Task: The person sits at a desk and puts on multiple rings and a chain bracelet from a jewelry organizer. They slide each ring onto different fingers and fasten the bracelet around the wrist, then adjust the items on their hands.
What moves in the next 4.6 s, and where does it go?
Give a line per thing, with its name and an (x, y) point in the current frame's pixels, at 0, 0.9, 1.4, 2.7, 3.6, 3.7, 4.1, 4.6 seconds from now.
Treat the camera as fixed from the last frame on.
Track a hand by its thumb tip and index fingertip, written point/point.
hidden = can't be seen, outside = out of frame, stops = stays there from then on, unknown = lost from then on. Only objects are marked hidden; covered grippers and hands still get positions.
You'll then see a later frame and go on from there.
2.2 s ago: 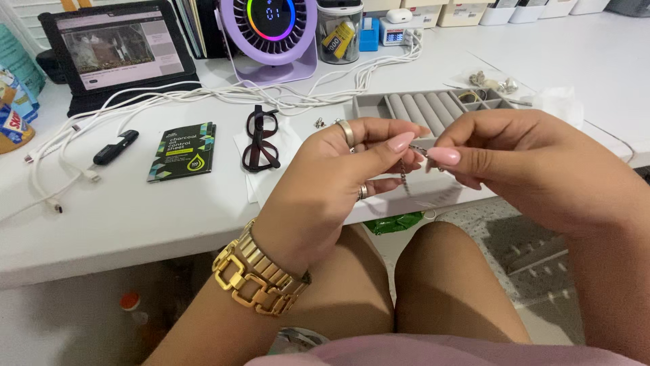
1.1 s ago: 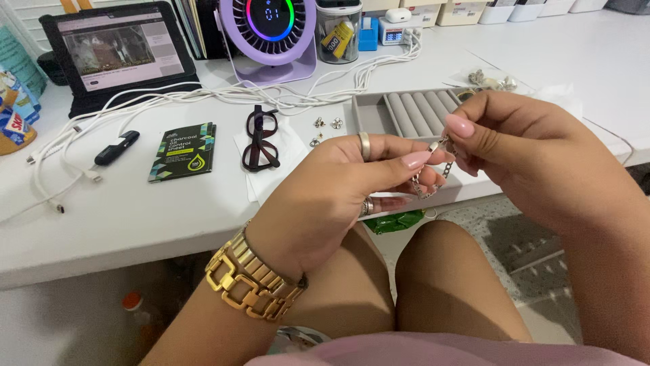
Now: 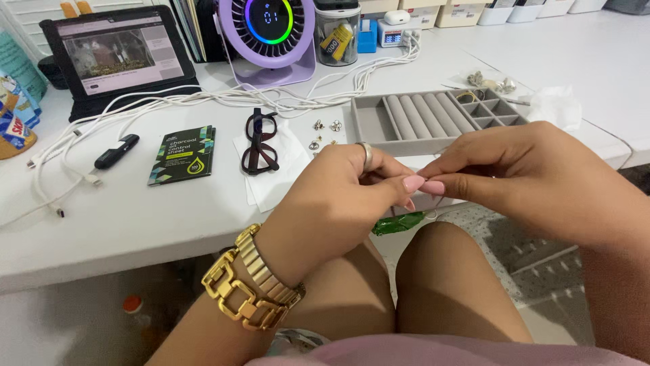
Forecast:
silver chain bracelet: (431, 203) (423, 183) (415, 207) (409, 230) (344, 184) (343, 185) (348, 189) (347, 206)
left hand: (414, 182)/(414, 192) (420, 186)/(420, 192) (411, 170)/(407, 178) outside/(597, 304) (463, 109)/(467, 144) (459, 110)/(466, 142) (476, 128)/(473, 165) (471, 150)/(452, 177)
right hand: (432, 185)/(430, 184) (452, 187)/(432, 176) (443, 183)/(424, 168) (399, 160)/(377, 165) (390, 221)/(377, 212) (391, 226)/(376, 215) (389, 229)/(371, 217) (369, 241)/(359, 234)

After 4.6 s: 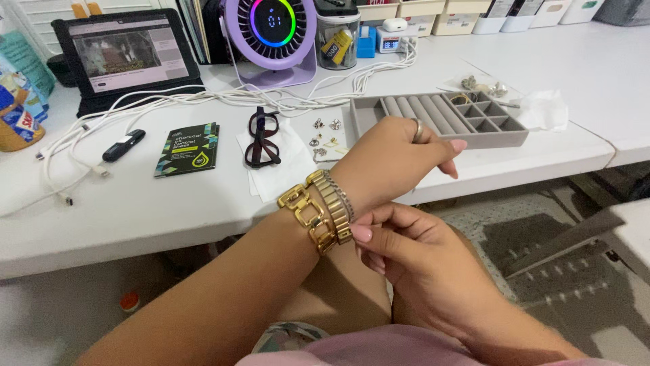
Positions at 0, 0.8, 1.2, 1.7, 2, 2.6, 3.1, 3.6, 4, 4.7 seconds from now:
silver chain bracelet: (343, 198) (351, 202) (354, 198) (351, 209) (350, 210) (352, 211) stops
left hand: (460, 146)/(443, 173) (425, 130)/(434, 152) (415, 131)/(421, 152) (401, 140)/(411, 152) (400, 141)/(410, 156) (399, 141)/(409, 155) (400, 142)/(411, 156) (403, 140)/(414, 156) stops
right hand: (364, 231)/(354, 226) (390, 212)/(382, 218) (402, 204)/(386, 206) (407, 229)/(396, 211) (409, 233)/(396, 216) (405, 236)/(384, 223) (406, 238)/(400, 229) (414, 233)/(408, 231) (401, 246)/(416, 232) (410, 236)/(389, 223)

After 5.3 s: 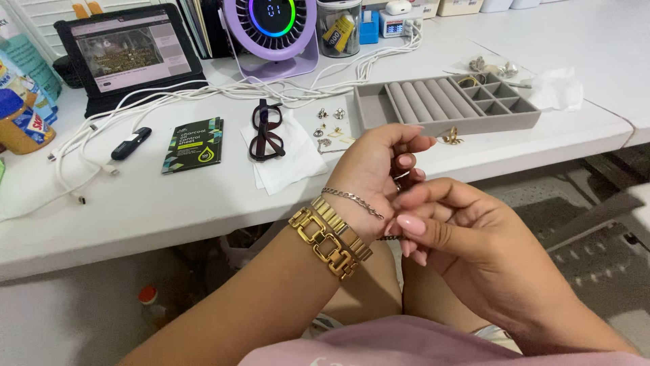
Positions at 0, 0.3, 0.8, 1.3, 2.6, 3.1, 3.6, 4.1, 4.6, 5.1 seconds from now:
left hand: (410, 127)/(423, 143) (412, 125)/(424, 140) (409, 124)/(419, 139) (410, 124)/(420, 140) (408, 123)/(419, 139) (412, 121)/(424, 139) (414, 122)/(426, 137) (410, 122)/(422, 139) (413, 124)/(425, 140) (423, 122)/(432, 138)

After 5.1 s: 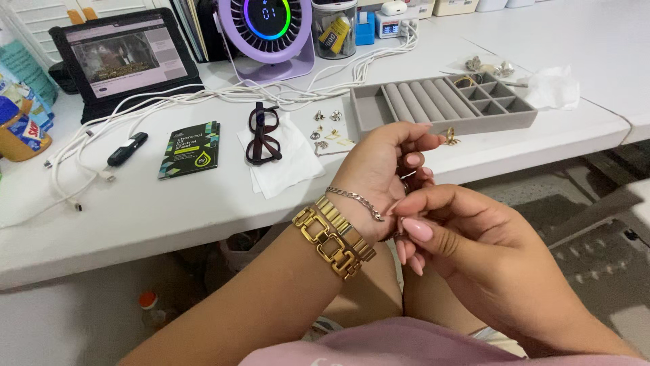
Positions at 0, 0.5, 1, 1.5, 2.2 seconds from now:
right hand: (424, 224)/(402, 211) (433, 214)/(419, 215) (420, 233)/(410, 213) (415, 238)/(416, 228) (417, 229)/(397, 221)

